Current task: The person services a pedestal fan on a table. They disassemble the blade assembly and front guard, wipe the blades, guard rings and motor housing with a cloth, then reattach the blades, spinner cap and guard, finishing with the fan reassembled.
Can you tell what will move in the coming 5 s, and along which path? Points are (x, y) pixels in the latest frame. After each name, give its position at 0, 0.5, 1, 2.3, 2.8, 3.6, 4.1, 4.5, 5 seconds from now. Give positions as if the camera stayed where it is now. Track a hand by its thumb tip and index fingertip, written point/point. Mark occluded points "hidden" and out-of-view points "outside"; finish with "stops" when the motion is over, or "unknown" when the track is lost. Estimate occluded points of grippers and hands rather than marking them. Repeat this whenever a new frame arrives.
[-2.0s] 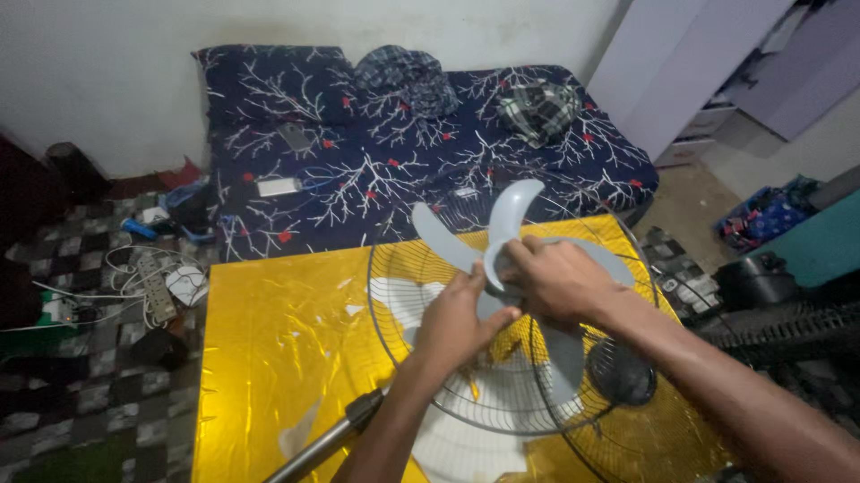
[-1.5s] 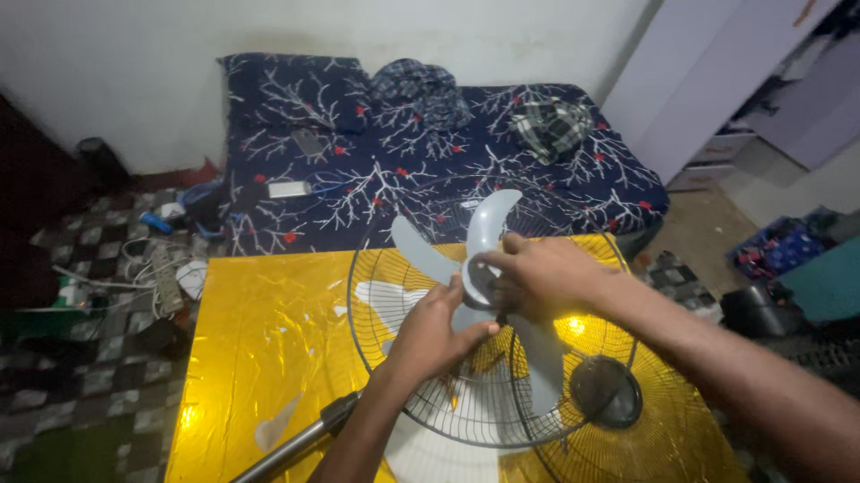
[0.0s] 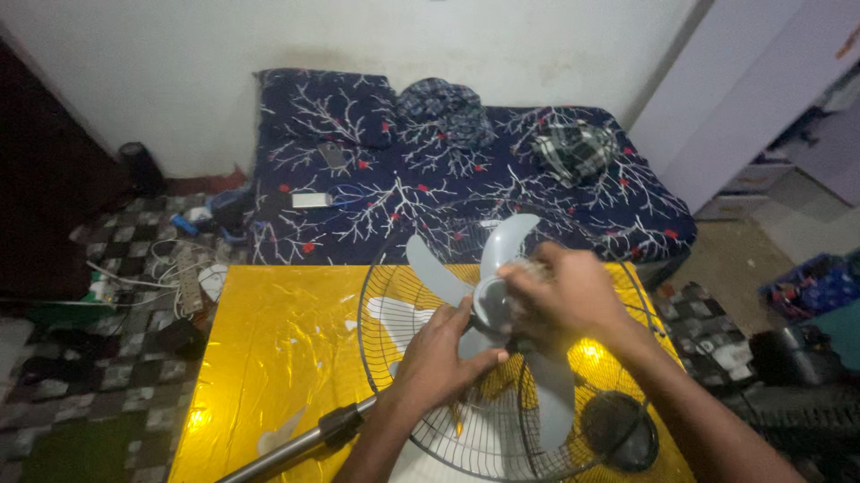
grey five-blade fan propeller: (504, 303) (497, 301) (497, 301) (499, 304) (501, 298) (513, 277) (444, 318) (413, 321) (391, 338)
small grey spinner cap: (496, 295) (414, 332) (299, 366) stops
beige and red cloth: (531, 302) (492, 394) hidden (485, 283) (512, 321) (556, 348) (539, 340) (390, 340) (430, 276)
left hand: (503, 358)/(462, 294) (386, 350)/(397, 324) (292, 356)/(272, 343) (497, 364)/(459, 302) (484, 364)/(453, 313) (491, 359)/(449, 274) (404, 352)/(415, 361) (387, 371)/(404, 367) (344, 370)/(371, 363)
right hand: (506, 277)/(537, 274) (466, 406)/(460, 331) (649, 349)/(658, 314) (505, 303)/(500, 286) (534, 326)/(533, 314) (566, 359)/(565, 342) (540, 352)/(535, 320) (426, 376)/(387, 339) (453, 294)/(440, 305)

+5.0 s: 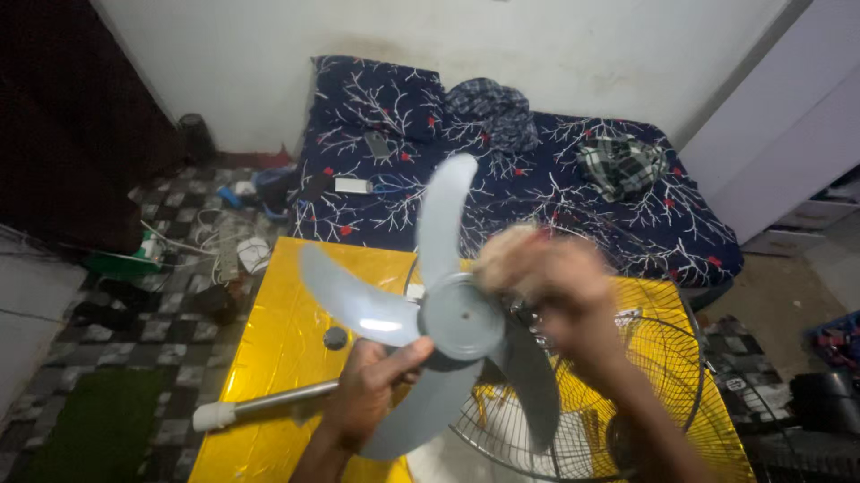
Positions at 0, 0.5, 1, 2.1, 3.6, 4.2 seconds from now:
grey five-blade fan propeller: (464, 317) (470, 336) (455, 351) (230, 339) (332, 459) (235, 309)
beige and red cloth: (513, 262) (501, 257) (584, 120) (303, 437) (328, 327) (512, 197)
left hand: (414, 341)/(438, 339) (427, 352)/(436, 352) (396, 375)/(408, 359) (131, 395)/(239, 315) outside (210, 321)/(217, 310)
right hand: (533, 283)/(523, 290) (528, 258)/(524, 231) (611, 122)/(675, 51) (309, 468)/(294, 444) (326, 341)/(337, 305) (491, 231)/(530, 196)

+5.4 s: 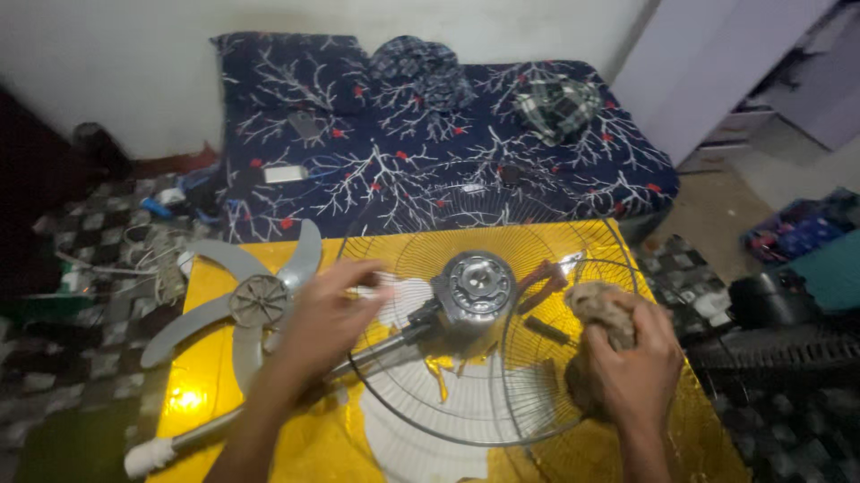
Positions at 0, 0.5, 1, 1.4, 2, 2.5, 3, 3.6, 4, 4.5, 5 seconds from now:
beige and red cloth: (599, 319) (631, 312) (630, 307) (630, 313) (629, 320) (631, 321) (628, 328) (628, 319) (487, 337) (347, 429) (381, 420)
black plastic lock ring: (478, 280) (492, 284) (491, 284) (492, 284) (500, 284) (500, 281) (496, 289) (501, 285) (492, 281) (472, 285) (480, 282)
left hand: (384, 303)/(379, 275) (492, 302)/(491, 257) (493, 304)/(488, 257) (502, 309)/(490, 263) (518, 307)/(491, 263) (519, 307)/(487, 258) (504, 316)/(478, 272) (514, 306)/(481, 264) (495, 309)/(477, 280) (320, 373)/(320, 369) (366, 327)/(356, 304)
right hand: (600, 326)/(611, 299) (627, 319)/(650, 299) (623, 313)/(647, 295) (623, 322)/(645, 305) (622, 323)/(651, 309) (623, 323)/(646, 314) (625, 330)/(644, 318) (621, 326)/(640, 310) (519, 342)/(499, 306) (442, 298)/(481, 261) (461, 302)/(490, 278)

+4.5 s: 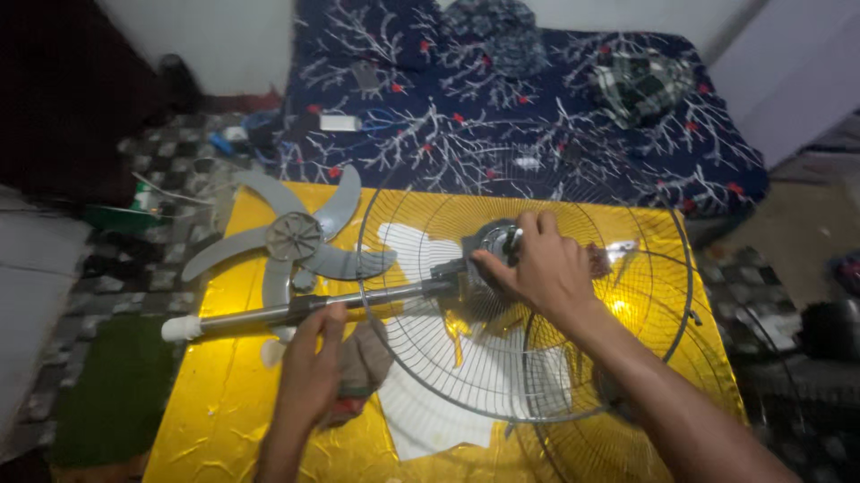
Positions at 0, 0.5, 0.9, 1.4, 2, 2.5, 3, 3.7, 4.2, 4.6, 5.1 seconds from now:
beige and red cloth: (357, 369) (386, 362) stops
black plastic lock ring: (508, 247) (517, 246) (523, 241) (531, 246) (533, 252) (530, 252) (535, 257) (532, 256) (531, 255) (531, 258) (536, 266)
fan motor with metal pole: (446, 283) (448, 275) (452, 268) (461, 268) (464, 263) (412, 249) (362, 240) (328, 214) (334, 215) (330, 227) (453, 264)
left hand: (339, 310)/(341, 307) (390, 272)/(384, 249) (394, 265)/(389, 243) (396, 263)/(391, 242) (401, 245)/(398, 231) (511, 271)/(505, 218) (524, 283)/(529, 234) (526, 293)/(523, 235) (532, 291)/(522, 237) (537, 300)/(520, 239) (498, 284)/(562, 245)
right hand: (473, 255)/(522, 224) (493, 264)/(529, 245) (502, 262)/(532, 241) (514, 265)/(537, 242) (512, 268)/(543, 235) (520, 289)/(543, 238) (527, 288)/(556, 247) (523, 291)/(551, 247) (525, 292)/(551, 246) (536, 292)/(554, 245) (501, 289)/(584, 242)

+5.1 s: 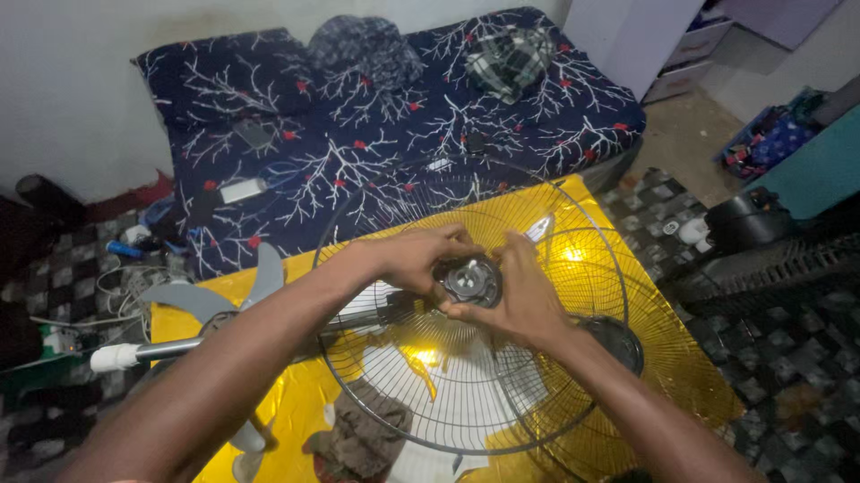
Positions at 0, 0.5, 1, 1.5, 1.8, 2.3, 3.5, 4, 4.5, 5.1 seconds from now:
beige and red cloth: (363, 429) (363, 429) (363, 429) (363, 429) (363, 429) (363, 429) (363, 429) (363, 441) (365, 450) (296, 433)
black plastic lock ring: (472, 282) (467, 281) (462, 277) (465, 279) (466, 281) (462, 281) (459, 266) (290, 439) (246, 455) hidden
fan motor with metal pole: (396, 309) (382, 310) (385, 316) (381, 316) (374, 320) (380, 320) (392, 319) stops
black wire rear fan guard: (470, 302) (460, 302) (458, 297) (462, 300) (465, 303) (464, 303) (451, 305) stops
left hand: (445, 312)/(488, 253) (445, 331)/(482, 259) (456, 322)/(440, 258) (444, 317)/(463, 253) (446, 320)/(436, 282) (450, 320)/(443, 265) (311, 323)/(278, 300) (304, 439)/(319, 406) (236, 456)/(256, 433) (254, 475)/(270, 471)
right hand: (448, 316)/(507, 239) (458, 309)/(497, 253) (468, 310)/(497, 258) (459, 316)/(495, 250) (489, 292)/(496, 253) (479, 309)/(495, 248) (465, 296)/(471, 237) outside/(300, 414) (321, 480)/(299, 430) (286, 426)/(267, 394)

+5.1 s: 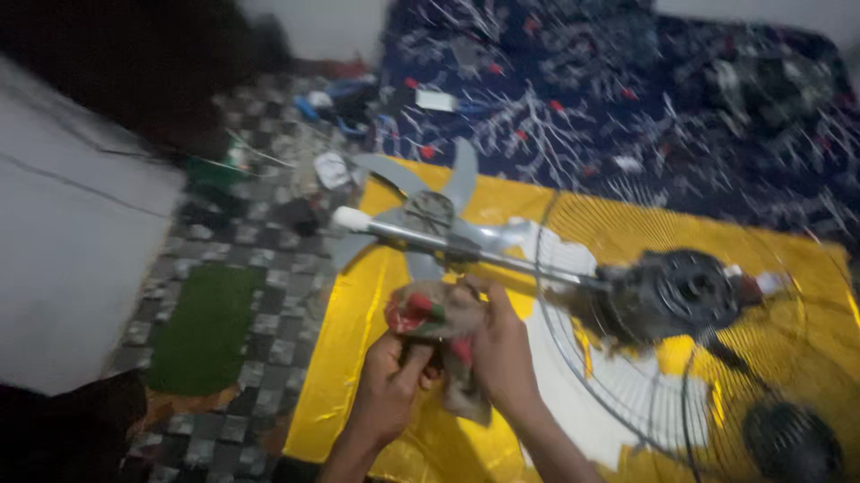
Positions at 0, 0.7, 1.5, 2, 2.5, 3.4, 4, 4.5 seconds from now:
beige and red cloth: (437, 329) (443, 385) (496, 311) (429, 362) (532, 305) (517, 395) (707, 306) (634, 323)
black plastic lock ring: hidden hidden (377, 381) (410, 354) (439, 330) (421, 325) (408, 325) (408, 325)
black wire rear fan guard: (699, 302) (699, 302) (699, 302) (699, 302) (699, 302) (699, 302) (699, 302) (735, 313)
left hand: (429, 341)/(438, 347) (424, 391)/(427, 384) (344, 377)/(373, 350) (459, 373)/(447, 334) (402, 313)/(445, 295) (416, 297)/(426, 302) (502, 288)/(494, 276) (577, 324)/(556, 267)
right hand: (474, 319)/(468, 284) (434, 421)/(431, 373) (523, 322)/(502, 299) (475, 373)/(468, 364) (545, 329)/(546, 283) (563, 382)/(564, 360) (720, 331)/(742, 298) (665, 349)/(670, 328)

